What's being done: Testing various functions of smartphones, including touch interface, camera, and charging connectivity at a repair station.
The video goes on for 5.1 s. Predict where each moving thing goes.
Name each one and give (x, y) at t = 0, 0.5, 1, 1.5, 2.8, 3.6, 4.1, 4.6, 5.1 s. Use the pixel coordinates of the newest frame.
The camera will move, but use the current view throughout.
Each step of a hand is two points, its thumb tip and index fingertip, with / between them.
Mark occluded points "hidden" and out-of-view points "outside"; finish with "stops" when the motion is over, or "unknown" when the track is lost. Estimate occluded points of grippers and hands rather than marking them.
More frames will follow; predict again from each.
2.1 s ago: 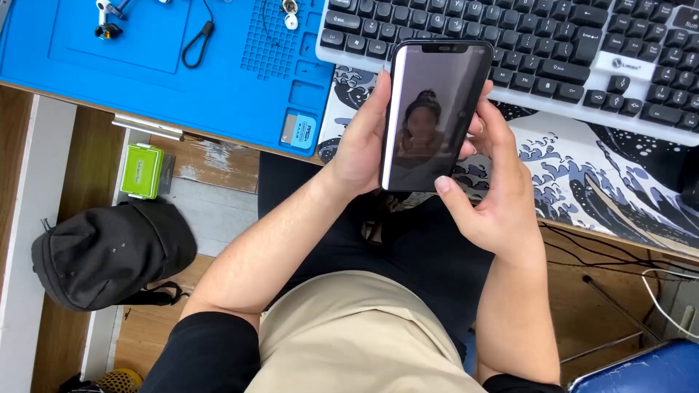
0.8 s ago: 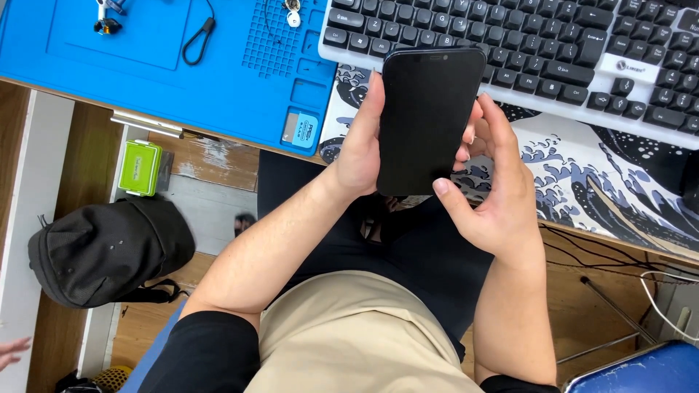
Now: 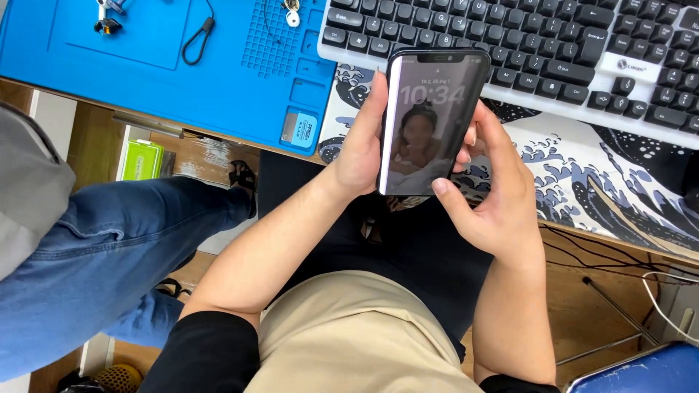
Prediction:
left hand: (380, 78)/(469, 113) (382, 76)/(469, 110) (384, 77)/(469, 109) (387, 79)/(472, 117) (385, 78)/(455, 96) (389, 79)/(469, 113) (393, 81)/(473, 120) (385, 80)/(472, 109) (382, 79)/(455, 90)
right hand: (441, 176)/(477, 107) (440, 176)/(476, 107) (433, 177)/(482, 102) (451, 167)/(475, 105) (411, 173)/(488, 85) (438, 158)/(476, 94) (457, 155)/(477, 95) (457, 154)/(473, 96) (454, 155)/(469, 95)

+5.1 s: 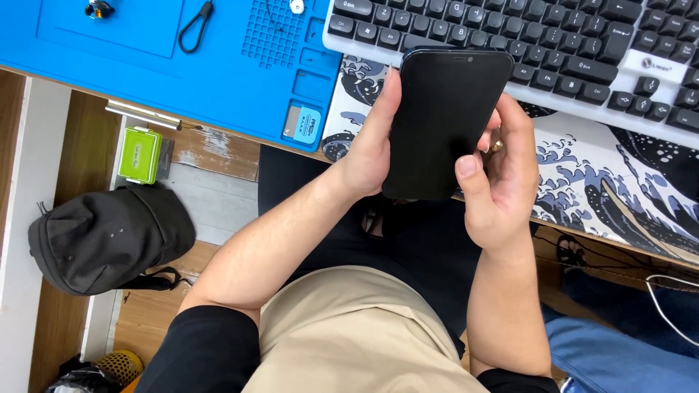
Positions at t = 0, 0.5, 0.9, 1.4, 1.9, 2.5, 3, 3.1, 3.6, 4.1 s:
left hand: (393, 76)/(469, 88) (401, 76)/(483, 109) (401, 73)/(484, 110) (400, 74)/(482, 102) (401, 74)/(482, 102) (400, 73)/(483, 106) (392, 81)/(475, 109) (394, 75)/(475, 105) (392, 77)/(480, 112) (386, 65)/(478, 97)
right hand: (466, 158)/(484, 94) (464, 159)/(491, 92) (462, 157)/(492, 93) (462, 157)/(489, 91) (454, 153)/(493, 91) (455, 155)/(489, 92) (452, 156)/(485, 94) (453, 156)/(486, 91) (451, 156)/(486, 93) (411, 173)/(534, 82)

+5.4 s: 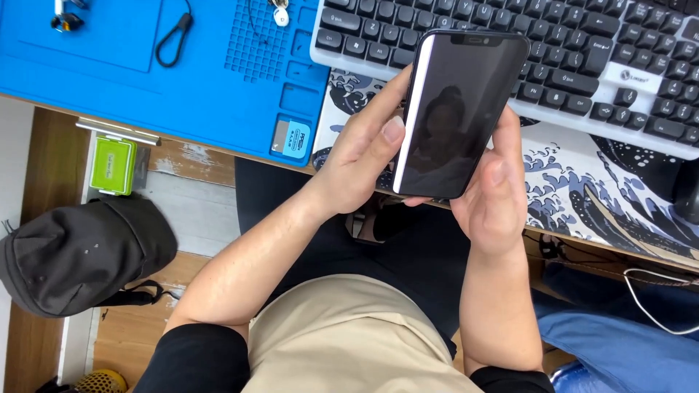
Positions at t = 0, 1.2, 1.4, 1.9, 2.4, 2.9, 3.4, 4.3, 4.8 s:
black smartphone with white screen stripe: (458, 114) (463, 120) (457, 114) (441, 119) (463, 107) (453, 110) (463, 106) (460, 109) (454, 109)
left hand: (397, 123)/(426, 60) (427, 148)/(442, 92) (422, 144)/(432, 80) (438, 143)/(427, 85) (412, 118)/(437, 70) (400, 113)/(426, 70) (411, 114)/(437, 73) (408, 115)/(437, 82) (404, 112)/(431, 75)
right hand: (492, 162)/(473, 90) (468, 148)/(463, 109) (426, 172)/(465, 104) (447, 170)/(455, 105) (489, 154)/(481, 88) (418, 200)/(494, 93) (465, 161)/(485, 97) (454, 173)/(483, 95) (425, 192)/(503, 87)

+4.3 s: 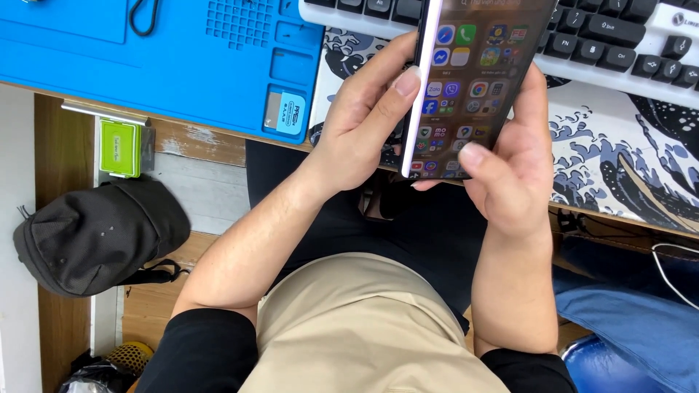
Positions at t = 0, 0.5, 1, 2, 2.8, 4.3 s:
left hand: (412, 79)/(447, 38) (407, 75)/(440, 29) (405, 73)/(436, 28) (407, 78)/(439, 31) (411, 79)/(453, 63) (416, 80)/(439, 124)
right hand: (466, 146)/(502, 52) (434, 169)/(527, 41) (451, 147)/(524, 42) (463, 142)/(527, 46) (481, 135)/(527, 48) (504, 134)/(519, 42)

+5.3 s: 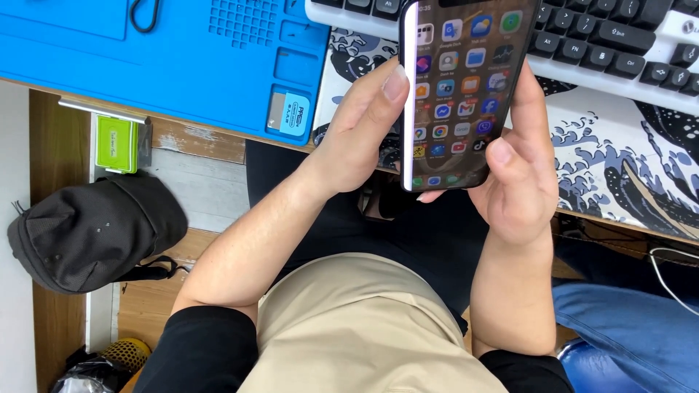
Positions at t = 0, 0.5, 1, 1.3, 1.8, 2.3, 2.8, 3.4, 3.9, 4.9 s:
black smartphone with white screen stripe: (465, 87) (470, 89) (475, 84) (475, 84) (475, 78) stops
left hand: (399, 85)/(450, 73) (400, 85)/(453, 93) (408, 89)/(458, 107) (409, 86)/(455, 107) (402, 79)/(458, 52) (392, 92)/(421, 5) (382, 97)/(417, 5) (377, 96)/(416, 6) (379, 85)/(415, 7) (404, 86)/(414, 9)
right hand: (498, 146)/(511, 53) (511, 140)/(510, 52) (468, 140)/(526, 54) (506, 137)/(514, 50) (469, 137)/(520, 51) (505, 136)/(513, 52) (474, 142)/(517, 57) (462, 144)/(516, 58) (441, 153)/(512, 58) (474, 141)/(520, 56)

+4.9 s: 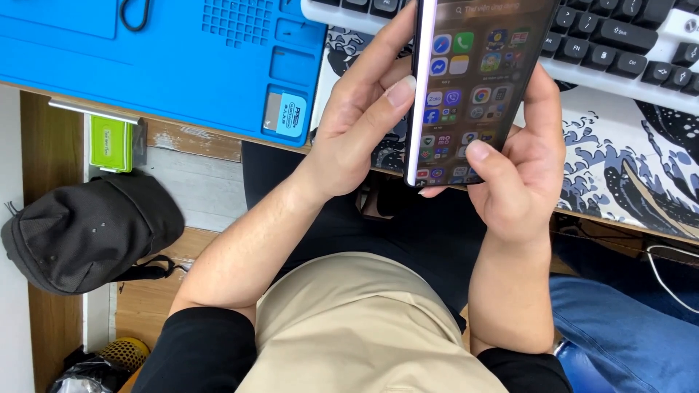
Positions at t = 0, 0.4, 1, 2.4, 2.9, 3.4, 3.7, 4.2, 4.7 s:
black smartphone with white screen stripe: (476, 79) (477, 79) (474, 81) (476, 71) (481, 70) (471, 75) (416, 35) hidden hidden
left hand: (404, 88)/(415, 8) (404, 96)/(415, 10) (396, 93)/(412, 6) (404, 62)/(453, 72) (411, 64)/(461, 69) (408, 57)/(463, 91) (340, 21)/(468, 60) unknown
right hand: (475, 143)/(522, 56) (519, 133)/(522, 56) (475, 145)/(521, 56) (466, 177)/(537, 54) (470, 169)/(542, 47) (468, 155)/(545, 41) (492, 151)/(530, 27) (447, 153)/(470, 50) (443, 151)/(438, 86)

